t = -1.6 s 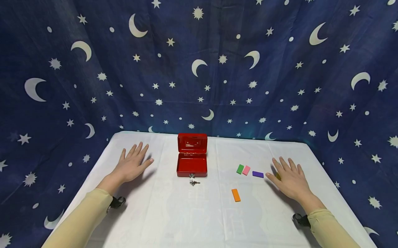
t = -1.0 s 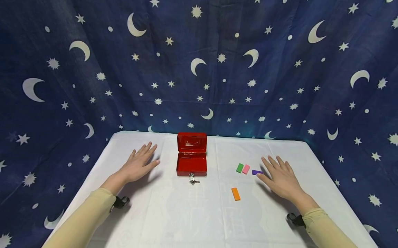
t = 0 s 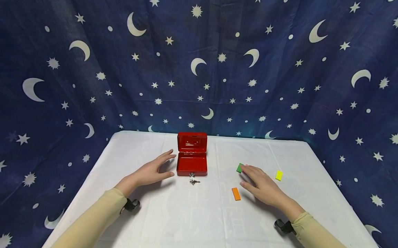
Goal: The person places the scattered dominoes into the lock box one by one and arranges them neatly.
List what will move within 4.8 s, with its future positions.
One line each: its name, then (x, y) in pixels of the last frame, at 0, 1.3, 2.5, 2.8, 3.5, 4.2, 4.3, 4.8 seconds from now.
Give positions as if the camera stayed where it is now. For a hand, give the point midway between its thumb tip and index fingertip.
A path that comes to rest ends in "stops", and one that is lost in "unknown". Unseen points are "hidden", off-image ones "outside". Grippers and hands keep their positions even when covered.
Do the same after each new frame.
right hand: (243, 176) (239, 193) (239, 195) stops

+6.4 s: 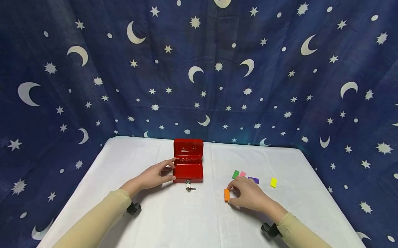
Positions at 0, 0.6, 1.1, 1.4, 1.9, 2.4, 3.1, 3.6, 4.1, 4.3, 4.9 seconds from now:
orange domino: (227, 195) (210, 178) (195, 169) (189, 167) (182, 167) (178, 171) stops
right hand: (230, 198) (212, 180) (198, 171) (191, 169) (184, 169) stops

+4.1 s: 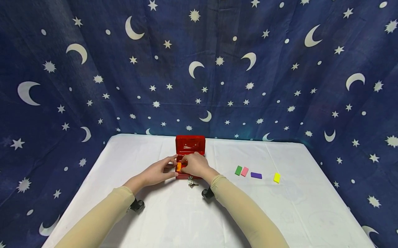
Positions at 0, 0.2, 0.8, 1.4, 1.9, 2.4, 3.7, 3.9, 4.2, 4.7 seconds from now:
right hand: (182, 169) (182, 168) (184, 167) (196, 164) (213, 163) (227, 163) (269, 171) (273, 174) (278, 177) (281, 180)

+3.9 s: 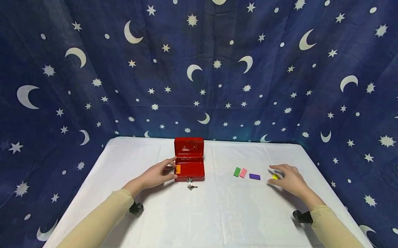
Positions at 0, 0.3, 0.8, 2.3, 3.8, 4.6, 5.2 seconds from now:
right hand: (271, 175) (276, 178) (279, 181) (280, 181) (280, 181) (280, 182) (278, 177)

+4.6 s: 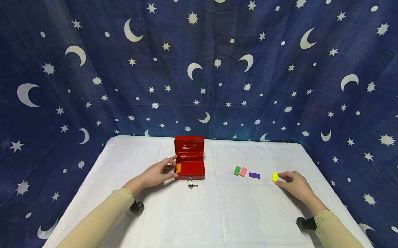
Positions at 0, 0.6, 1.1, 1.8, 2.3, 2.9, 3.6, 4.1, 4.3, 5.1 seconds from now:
yellow domino: (275, 177) (275, 173) (259, 167) (239, 164) (226, 165) (211, 166) (199, 163) (192, 162) (190, 162) (183, 164)
right hand: (280, 181) (278, 176) (263, 169) (242, 166) (229, 167) (215, 167) (202, 165) (195, 164) (193, 164) (186, 166)

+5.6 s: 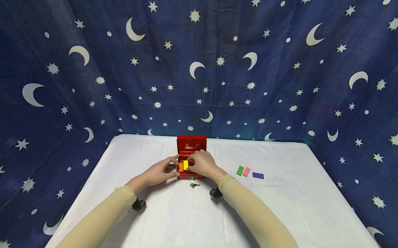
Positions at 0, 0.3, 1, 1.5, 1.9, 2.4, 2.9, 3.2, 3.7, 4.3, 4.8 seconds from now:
right hand: (188, 167) (188, 168) (188, 169) (188, 169) (188, 170) (188, 169) (189, 168) (193, 166) (212, 164) (232, 165) (250, 171)

